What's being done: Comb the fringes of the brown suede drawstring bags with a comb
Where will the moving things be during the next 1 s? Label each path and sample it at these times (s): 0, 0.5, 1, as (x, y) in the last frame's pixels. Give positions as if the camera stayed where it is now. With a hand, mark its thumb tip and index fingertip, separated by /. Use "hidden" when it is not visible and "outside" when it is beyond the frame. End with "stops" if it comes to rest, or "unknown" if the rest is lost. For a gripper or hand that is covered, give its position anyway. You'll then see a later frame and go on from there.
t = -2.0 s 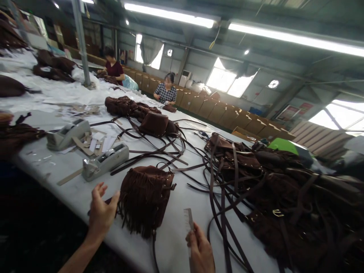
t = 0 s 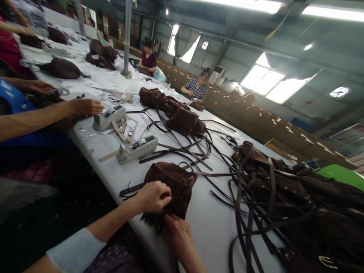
small pale comb: (160, 230) (138, 264) (186, 211)
brown suede fringed drawstring bag: (169, 190) (174, 187) (176, 184)
left hand: (171, 202)/(173, 200) (189, 200)/(191, 183) (181, 202)/(186, 192)
right hand: (173, 228)/(161, 211) (157, 267)/(146, 258) (191, 218)/(188, 214)

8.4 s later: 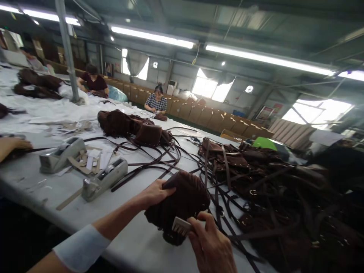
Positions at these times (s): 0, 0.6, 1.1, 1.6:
brown suede fringed drawstring bag: (181, 203) (187, 236) (196, 218) (179, 155)
left hand: (178, 189)/(174, 194) (200, 193)/(189, 197) (194, 174)/(189, 177) (186, 142)/(183, 142)
right hand: (195, 234)/(189, 222) (198, 232)/(183, 218) unknown

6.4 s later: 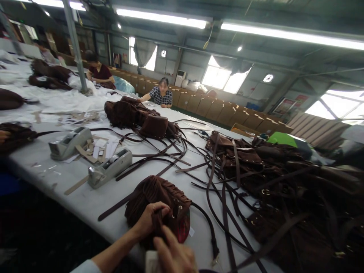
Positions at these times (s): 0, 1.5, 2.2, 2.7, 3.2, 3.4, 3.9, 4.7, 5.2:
small pale comb: hidden (156, 239) (168, 225) (173, 218) (185, 219) (191, 220) (178, 225) (156, 235) (175, 219)
brown suede fringed drawstring bag: (158, 209) (159, 211) (161, 198) (158, 197) (161, 189) (160, 192) stops
left hand: (169, 208)/(171, 212) (181, 213)/(176, 194) (179, 196)/(177, 182) (173, 215)/(173, 223) (170, 196)/(168, 203) (172, 198)/(168, 205) (172, 194)/(178, 191) (172, 195)/(174, 187) (173, 220)/(171, 227)

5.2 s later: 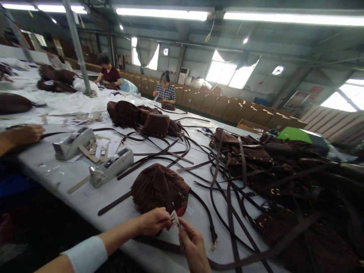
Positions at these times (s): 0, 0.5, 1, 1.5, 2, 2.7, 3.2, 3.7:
small pale comb: (175, 220) (178, 222) (161, 189) (162, 211) (176, 239) (163, 269) (167, 233) (209, 230)
brown suede fringed drawstring bag: (160, 193) (162, 195) (164, 197) (167, 195) (168, 190) (179, 172) (179, 181) (173, 160)
right hand: (179, 226)/(173, 218) (183, 223)/(178, 219) (170, 195)/(163, 193) (171, 214)/(164, 215) (187, 244)/(179, 243) outside (191, 240)/(178, 244) (225, 241)/(213, 230)

